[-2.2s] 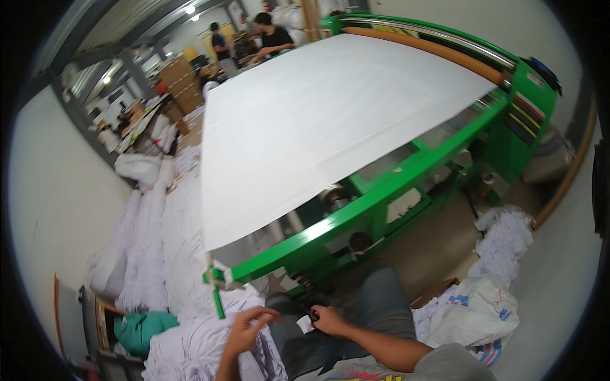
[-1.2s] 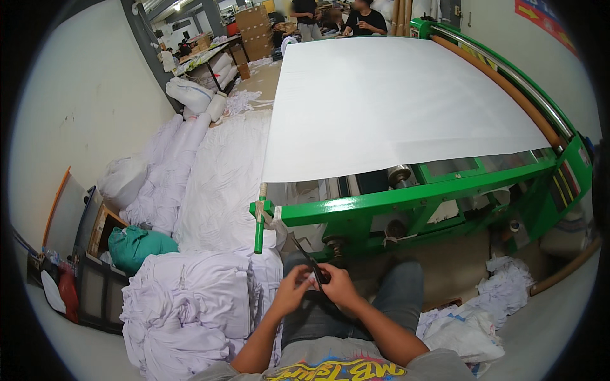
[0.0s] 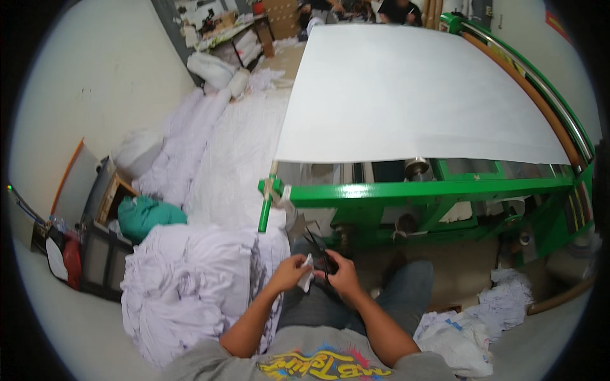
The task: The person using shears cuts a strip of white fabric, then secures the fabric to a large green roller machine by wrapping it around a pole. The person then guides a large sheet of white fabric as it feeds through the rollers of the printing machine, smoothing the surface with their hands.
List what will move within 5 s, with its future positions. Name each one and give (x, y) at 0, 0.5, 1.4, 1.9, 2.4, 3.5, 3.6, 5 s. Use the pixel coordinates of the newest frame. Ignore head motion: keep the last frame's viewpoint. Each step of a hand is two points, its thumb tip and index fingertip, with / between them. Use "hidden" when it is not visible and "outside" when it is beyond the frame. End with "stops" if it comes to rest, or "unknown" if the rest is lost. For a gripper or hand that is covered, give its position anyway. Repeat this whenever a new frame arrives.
black shears: (324, 258) (337, 260) (353, 290) (345, 282) hidden (338, 232) (337, 230) (340, 222)
small white fabric strip: (306, 274) (321, 273) (319, 230) (319, 211) hidden hidden hidden (338, 201)
left hand: (311, 266)/(308, 266) (315, 276)/(315, 273) (342, 211)/(340, 207) (323, 214)/(323, 209) (326, 208)/(321, 202) (336, 218)/(334, 218) (336, 220)/(334, 221) (339, 201)/(337, 206)
right hand: (316, 272)/(326, 251) (332, 273)/(337, 257) (341, 292)/(352, 283) (335, 290)/(346, 280) (329, 273)/(331, 272) (332, 224)/(329, 233) (332, 225)/(329, 234) (341, 221)/(332, 230)

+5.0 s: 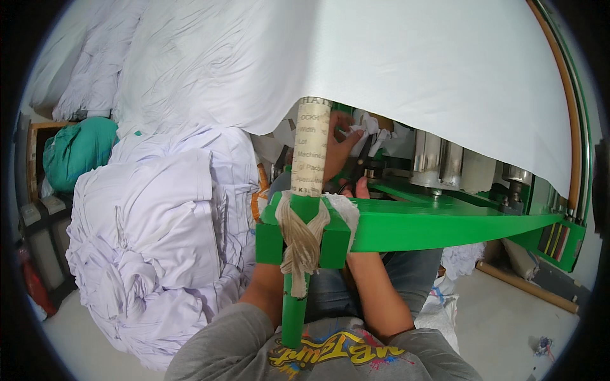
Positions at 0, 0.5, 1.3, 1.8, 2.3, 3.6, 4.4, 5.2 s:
black shears: (358, 171) (357, 177) (350, 244) (343, 244) (337, 232) (338, 228) (332, 229) (331, 220)
small white fabric strip: (356, 131) (372, 143) (378, 140) hidden hidden hidden hidden hidden
large white fabric sheet: (429, 67) (429, 67) (429, 67) (429, 67) (429, 67) (553, 74) (562, 81) (567, 84)
left hand: (360, 133)/(353, 139) (367, 152)/(362, 160) (370, 142)/(376, 137) (359, 155)/(368, 138) (262, 76)/(258, 62) (467, 127)/(480, 118) (482, 145)/(479, 119) (485, 133)/(473, 122)
right hand: (362, 174)/(341, 180) (371, 173)/(351, 191) (345, 247)/(347, 244) (340, 250)/(351, 246) (331, 245)/(347, 236) (334, 237)/(342, 234) (330, 234)/(333, 234) (332, 234)/(334, 227)

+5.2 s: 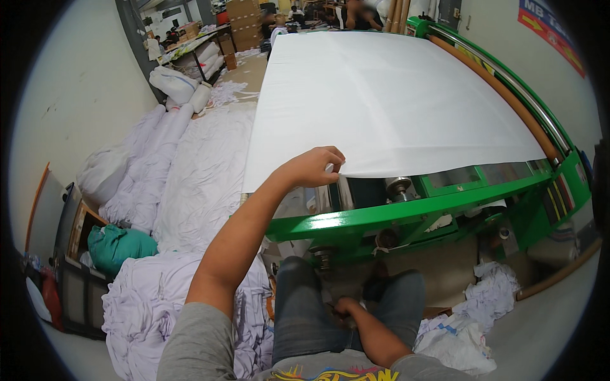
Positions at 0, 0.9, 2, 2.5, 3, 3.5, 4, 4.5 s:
black shears: (333, 307) (330, 304) (326, 299) (324, 298) (327, 297) (326, 293) stops
large white fabric sheet: (381, 103) (382, 105) (386, 106) (396, 111) (399, 111) (399, 111) (390, 112) (382, 110)
right hand: (334, 317)/(337, 313) (327, 312)/(331, 307) (326, 310)/(330, 308) (324, 311)/(328, 310) (320, 309)/(325, 309) (323, 307)/(326, 306) (332, 304)/(332, 304) (337, 305)/(337, 305)

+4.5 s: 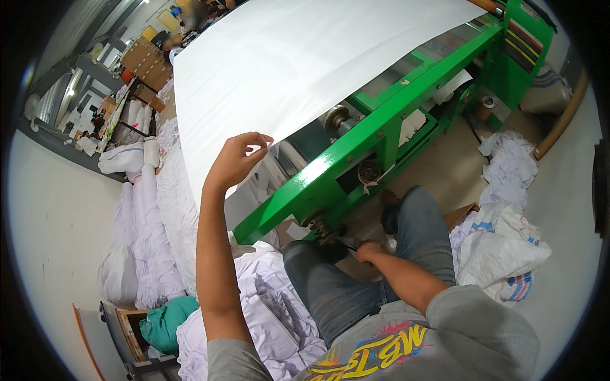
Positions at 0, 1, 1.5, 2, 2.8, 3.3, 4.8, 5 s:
black shears: (352, 248) (360, 245) (352, 243) (354, 246) (353, 238) (368, 219) (358, 258) (360, 256)
large white fabric sheet: (291, 57) (292, 63) (287, 67) (284, 69) (286, 74) (287, 73) (284, 65) (293, 56)
left hand: (266, 148)/(265, 150) (269, 147)/(267, 150) (266, 147)/(264, 150) (270, 148)/(270, 148) (277, 150)/(279, 145) (279, 150)/(281, 144) (211, 162)/(182, 162) (219, 163)/(187, 165)
right hand: (365, 257)/(366, 256) (364, 258)/(367, 245) (358, 253)/(362, 238) (361, 252)/(362, 250) (359, 229)/(356, 230) (361, 227)/(354, 213) (362, 266)/(357, 256) (365, 264)/(359, 257)

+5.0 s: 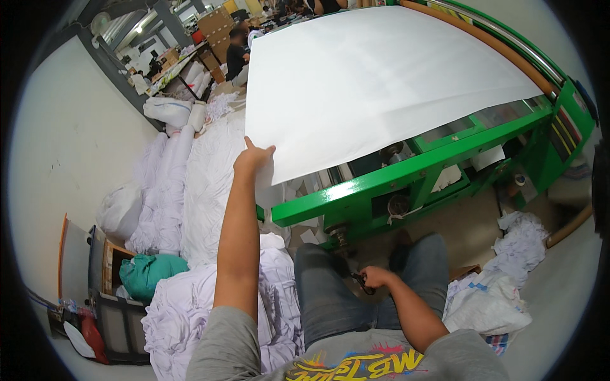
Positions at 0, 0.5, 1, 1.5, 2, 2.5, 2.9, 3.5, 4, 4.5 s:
black shears: (360, 279) (365, 276) (367, 278) (377, 280) (372, 278) (373, 267) (370, 269) (395, 242) (396, 237) (394, 235)
large white fabric sheet: (367, 84) (366, 82) (343, 88) (320, 100) (353, 110) (368, 120) (370, 122) (376, 127) (380, 125) (387, 127)
left hand: (272, 150)/(241, 140) (323, 183)/(326, 141) (334, 149)/(335, 144) (333, 144)/(327, 119) (334, 159)/(335, 121) (332, 161)/(331, 124) (329, 157)/(327, 121) (330, 154)/(326, 121) stops
right hand: (363, 287)/(359, 280) (370, 286)/(373, 284) (374, 285)/(379, 280) (380, 284)/(385, 278) (373, 285)/(381, 276) (368, 279)/(383, 276) (369, 280)/(380, 281) (389, 247)/(394, 254) (392, 238)/(399, 245) (392, 238)/(397, 241)

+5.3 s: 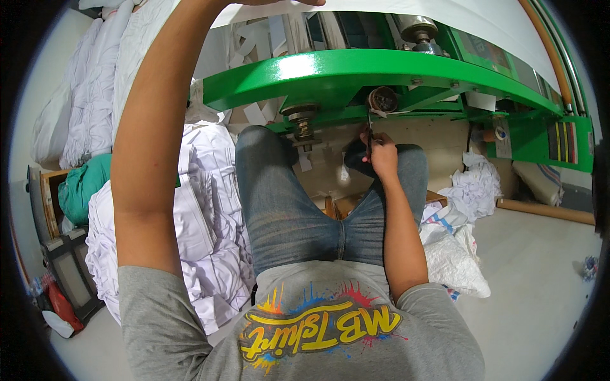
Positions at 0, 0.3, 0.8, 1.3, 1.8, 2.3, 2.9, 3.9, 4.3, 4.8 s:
black shears: (370, 140) (365, 142) (359, 140) (356, 139) (351, 142) (346, 138) (345, 146) (336, 163) (322, 162) (327, 166)
large white fabric sheet: (457, 13) outside outside outside outside outside outside outside outside outside
left hand: (318, 2)/outside (309, 13)/outside (294, 7)/outside (316, 24)/(334, 9) (312, 32)/(336, 5) (309, 22)/(301, 22) (324, 22)/(307, 20) (344, 20)/(339, 13) (389, 37)/(390, 31) (346, 18)/(373, 6)
right hand: (364, 136)/(367, 142) (357, 141)/(364, 140) (352, 143)/(364, 138) (351, 144)/(361, 138) (348, 150)/(355, 147) (341, 150)/(351, 149) (340, 160)/(348, 162) (338, 177)/(343, 179) (328, 177)/(329, 172) (330, 179)/(332, 175)

